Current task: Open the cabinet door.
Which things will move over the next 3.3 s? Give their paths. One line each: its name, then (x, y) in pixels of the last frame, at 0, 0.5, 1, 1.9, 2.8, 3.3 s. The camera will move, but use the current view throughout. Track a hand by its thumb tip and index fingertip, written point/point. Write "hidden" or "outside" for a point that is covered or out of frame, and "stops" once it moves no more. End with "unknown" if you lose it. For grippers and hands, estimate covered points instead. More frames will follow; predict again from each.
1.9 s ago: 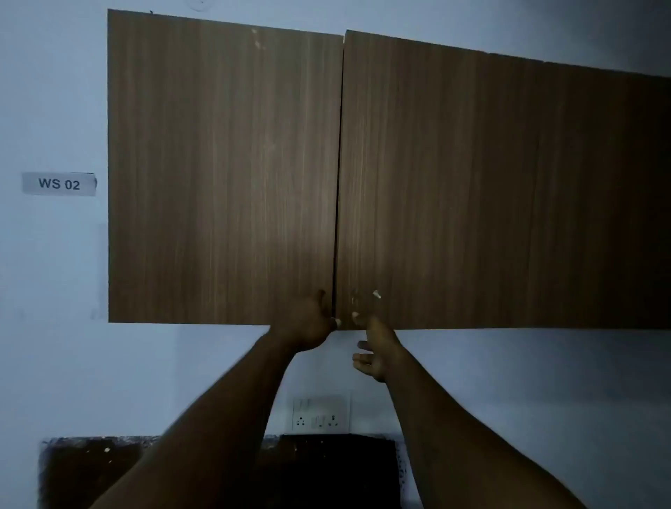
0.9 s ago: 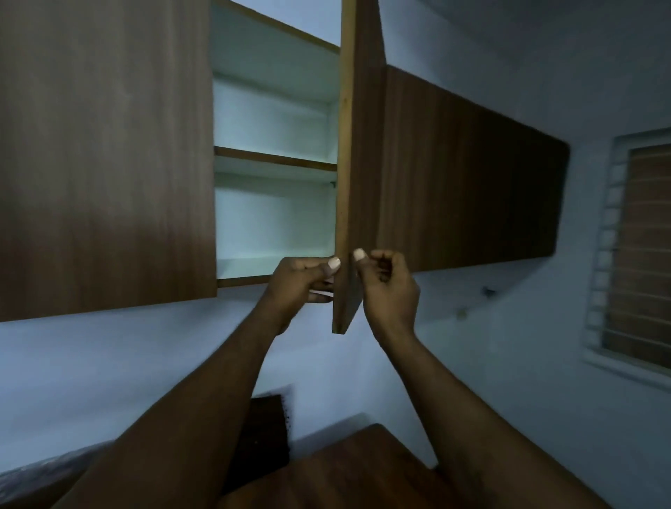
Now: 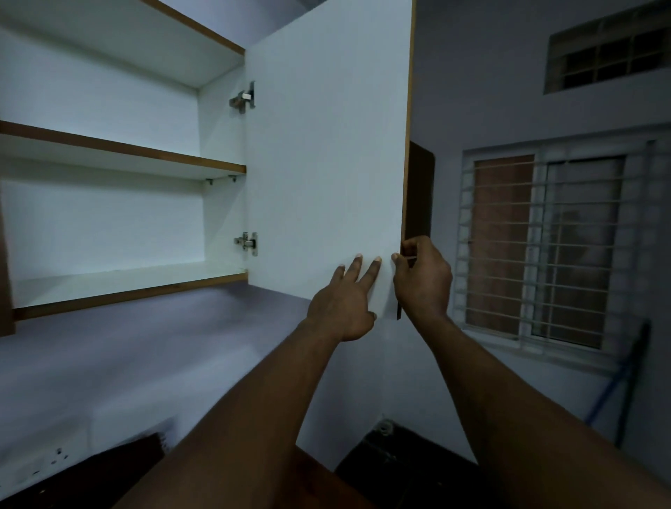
wooden cabinet door: (327, 157) (326, 163) (315, 276) stops
wooden cabinet door: (5, 283) (5, 283) (5, 283) outside hidden hidden
left hand: (375, 314)/(376, 256) (358, 307)/(366, 260) (189, 292)/(183, 293) (9, 314)/outside unknown
right hand: (398, 256)/(406, 248) (387, 259)/(390, 247) (236, 269)/(239, 272) outside unknown

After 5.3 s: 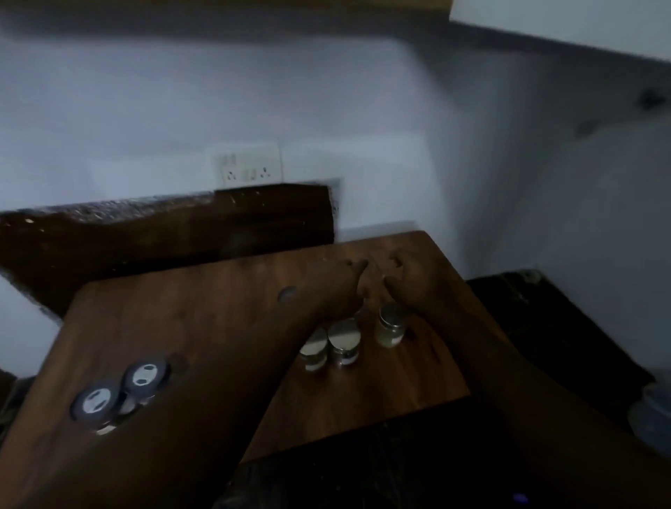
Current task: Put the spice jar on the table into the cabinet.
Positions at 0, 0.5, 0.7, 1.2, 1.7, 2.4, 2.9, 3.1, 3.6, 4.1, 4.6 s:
silver-lidded jar of green spice: (390, 325) (393, 315) (389, 312) (372, 217) outside outside outside stops
silver-lidded jar of black pepper: (345, 341) (345, 341) (345, 341) (345, 341) (345, 341) (345, 341) (345, 341) (345, 341) (338, 329) (335, 32) outside

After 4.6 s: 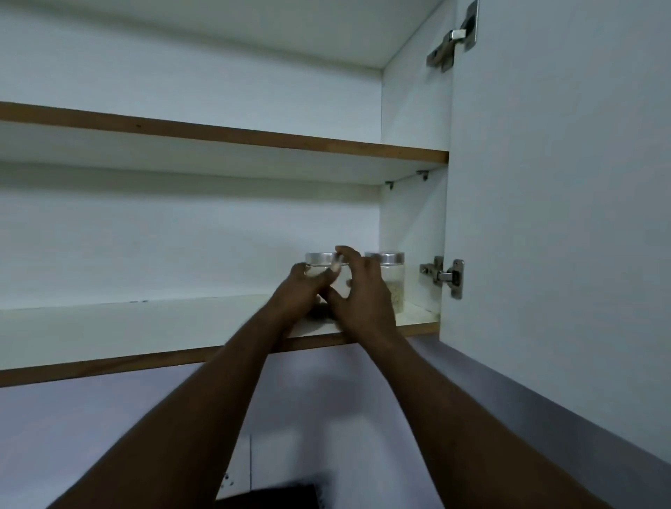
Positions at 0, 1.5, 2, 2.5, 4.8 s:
silver-lidded jar of black pepper: (321, 283) hidden (337, 281) stops
silver-lidded jar of brown whole spice: outside outside hidden hidden (140, 357)

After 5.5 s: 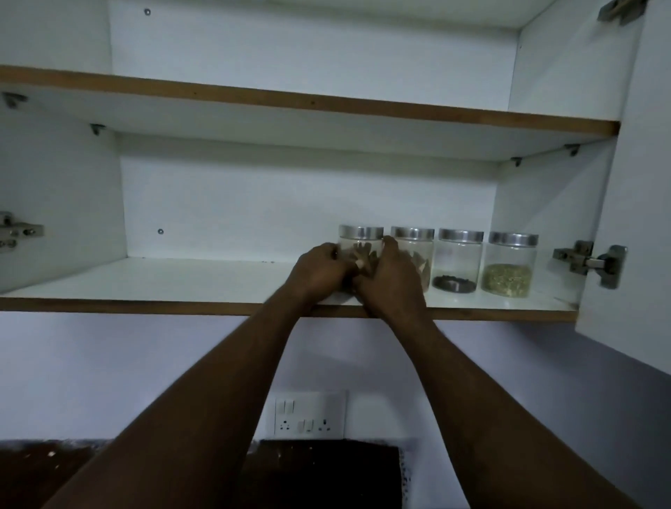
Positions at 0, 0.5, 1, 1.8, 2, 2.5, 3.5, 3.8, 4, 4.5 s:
silver-lidded jar of orange powder: outside outside outside (250, 231) (288, 230) (303, 253) hidden hidden hidden hidden
left hand: (361, 262)/(351, 256) outside outside (272, 254)/(239, 217) (302, 246)/(272, 218) (315, 268)/(280, 247) outside outside outside outside
right hand: (353, 275)/(383, 241) outside outside (236, 274)/(285, 235) (277, 261)/(312, 234) (306, 278)/(326, 255) outside outside outside outside

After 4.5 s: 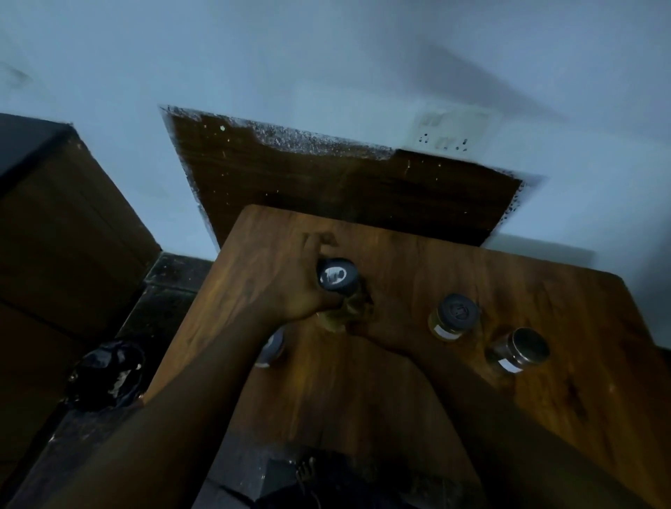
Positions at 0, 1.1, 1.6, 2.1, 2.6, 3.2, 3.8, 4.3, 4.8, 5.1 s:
grey-lidded jar of tan powder: (338, 292) outside outside stops
grey-lidded jar of dark spice with white spoon: (270, 348) (270, 348) (270, 348) (270, 348) (261, 340) (302, 184) outside outside hidden hidden
left hand: (347, 298)/(337, 238) outside outside (324, 280)/(316, 262) (274, 351)/(249, 315) (310, 179)/(289, 143) outside outside (463, 145)/(470, 127) (461, 292)/(461, 278)
right hand: (341, 324)/(347, 286) outside outside (311, 298)/(303, 273) (264, 369)/(258, 314) (282, 217)/(306, 191) outside outside (455, 161)/(462, 130) (457, 297)/(460, 273)

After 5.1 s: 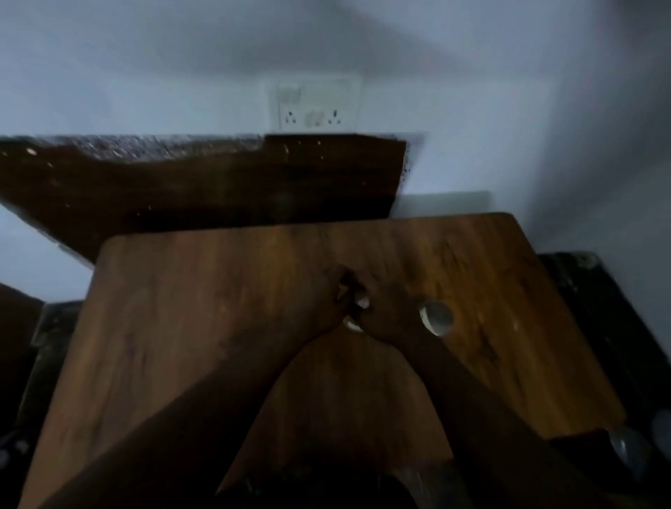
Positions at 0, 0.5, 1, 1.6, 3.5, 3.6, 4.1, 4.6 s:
grey-lidded jar of yellow-brown powder: (356, 310) (374, 305) (238, 131) outside hidden hidden outside outside
silver-lidded clear labelled jar: (434, 319) (434, 319) hidden hidden hidden hidden outside outside
left hand: (350, 296)/(349, 279) (378, 321)/(372, 284) (244, 145)/(207, 58) unknown
right hand: (346, 303)/(346, 274) (379, 309)/(384, 285) (204, 175)/(240, 105) outside unknown

